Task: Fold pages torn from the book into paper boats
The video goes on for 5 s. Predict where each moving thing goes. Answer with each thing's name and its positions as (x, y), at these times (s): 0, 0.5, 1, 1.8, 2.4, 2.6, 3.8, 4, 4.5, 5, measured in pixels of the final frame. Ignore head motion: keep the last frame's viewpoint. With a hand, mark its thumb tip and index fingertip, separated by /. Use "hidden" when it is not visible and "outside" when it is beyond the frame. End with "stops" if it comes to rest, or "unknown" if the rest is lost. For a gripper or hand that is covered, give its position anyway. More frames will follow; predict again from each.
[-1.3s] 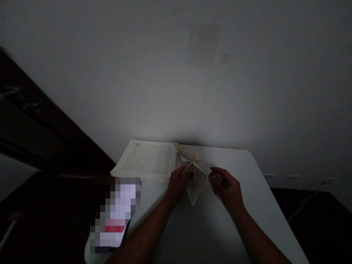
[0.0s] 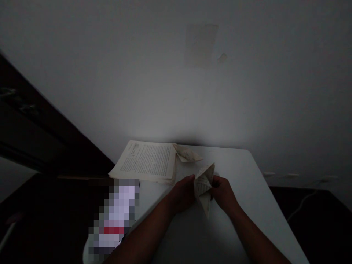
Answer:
folded paper boat: (205, 188) (198, 182) (198, 185) (196, 182) (195, 183) (195, 183) (200, 162) (217, 156) (211, 159) (206, 164)
left hand: (196, 175)/(211, 184) (191, 171)/(203, 174) (196, 183)/(199, 178) (193, 171)/(204, 176) (191, 171)/(201, 175) (190, 170)/(201, 174) (183, 160)/(187, 157) (193, 165)/(192, 157) (196, 173)/(197, 166) (195, 171)/(196, 166)
right hand: (202, 185)/(202, 186) (202, 189)/(200, 177) (201, 189)/(196, 182) (204, 185)/(201, 179) (205, 181)/(209, 182) (206, 182)/(206, 184) (204, 180)/(211, 192) (215, 172)/(221, 185) (212, 173)/(218, 184) (209, 177)/(215, 185)

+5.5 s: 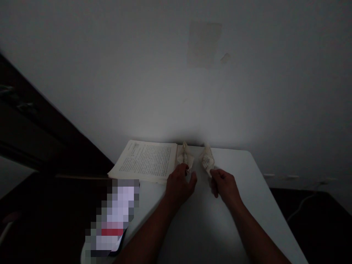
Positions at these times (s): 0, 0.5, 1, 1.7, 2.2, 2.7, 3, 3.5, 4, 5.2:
folded paper boat: (207, 159) (206, 157) (202, 154) stops
left hand: (193, 173)/(190, 171) (189, 169)/(188, 167) (189, 167)/(188, 163) (185, 168)/(185, 164) (191, 175)/(188, 180) (170, 182)/(167, 179) (168, 177)/(168, 182) (170, 176)/(171, 178) (170, 176)/(173, 178) (169, 174)/(170, 176)
right hand: (211, 170)/(213, 180) (206, 175)/(205, 172) (207, 172)/(205, 166) (207, 173)/(207, 171) (198, 180)/(205, 189) (189, 187)/(194, 191) (190, 186)/(194, 190) (190, 183)/(195, 187) stops

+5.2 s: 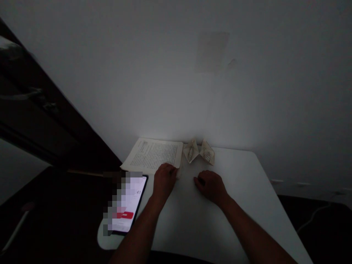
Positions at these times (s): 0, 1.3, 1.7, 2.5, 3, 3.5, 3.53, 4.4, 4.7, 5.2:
loose printed book page: (155, 155) (155, 154) (155, 154) (155, 154) (153, 155) (153, 155) (153, 155) (150, 155) (155, 158) (172, 177)
left hand: (176, 169)/(177, 171) (178, 163)/(177, 167) (177, 163)/(177, 165) (178, 165)/(177, 165) (183, 153)/(178, 150) (180, 151)/(177, 153) (179, 151)/(177, 153) (173, 150)/(173, 152) (176, 160)/(175, 164) (191, 195)/(192, 198)

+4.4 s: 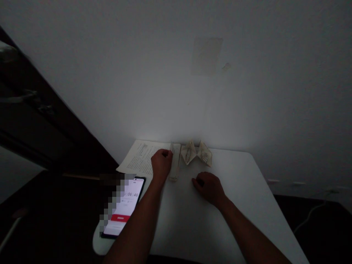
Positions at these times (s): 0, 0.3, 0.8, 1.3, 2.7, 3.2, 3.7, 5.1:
loose printed book page: (147, 157) (152, 160) (169, 178) (178, 184) (209, 199) (209, 215) (209, 203) (209, 194)
left hand: (170, 151)/(170, 154) (173, 162)/(172, 165) (188, 197)/(189, 200) (195, 205)/(193, 209) (181, 215)/(187, 204) (185, 218)/(188, 214) (184, 214)/(187, 216) (182, 202)/(182, 207)
right hand: (194, 179)/(199, 185) (194, 179)/(199, 185) (195, 181)/(197, 182) (200, 189)/(195, 189) (231, 217)/(227, 214) (235, 230)/(231, 226) (232, 224)/(228, 224) (229, 206)/(236, 221)

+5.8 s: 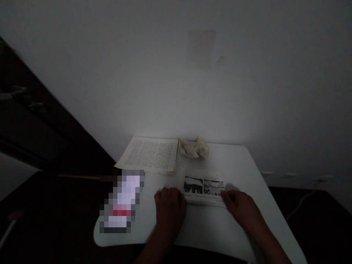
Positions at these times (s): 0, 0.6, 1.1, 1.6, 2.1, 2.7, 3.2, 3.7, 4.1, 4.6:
left hand: (180, 195)/(180, 199) (180, 196)/(179, 188) (180, 197)/(184, 188) (179, 199)/(187, 188) stops
right hand: (222, 192)/(223, 201) (222, 192)/(224, 202) (221, 192)/(223, 201) (221, 192)/(223, 202) (222, 193)/(224, 203) (222, 192)/(224, 202) (222, 192)/(225, 203) (222, 192)/(225, 202) (221, 189)/(225, 188) (194, 189)/(199, 186)

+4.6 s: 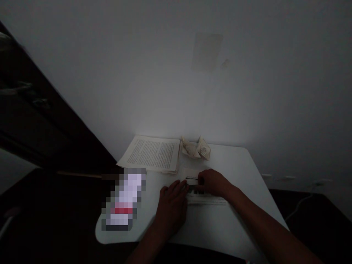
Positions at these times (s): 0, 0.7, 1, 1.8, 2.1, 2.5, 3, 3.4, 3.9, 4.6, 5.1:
left hand: (183, 200)/(191, 188) (179, 201)/(190, 188) (177, 200)/(190, 189) (177, 201)/(189, 188) (176, 201)/(189, 188) (176, 202)/(189, 188) (176, 202)/(189, 188) (176, 201)/(190, 188) (176, 201)/(189, 189) (176, 200)/(189, 188) (180, 205)/(190, 188)
right hand: (196, 189)/(201, 186) (186, 199)/(198, 182) (186, 201)/(197, 182) (188, 204)/(198, 182) (192, 207)/(199, 184) (198, 207)/(203, 188) (203, 208)/(207, 190) (208, 208)/(210, 191) (215, 209)/(217, 194) (230, 211)/(229, 198) (235, 206)/(231, 197)

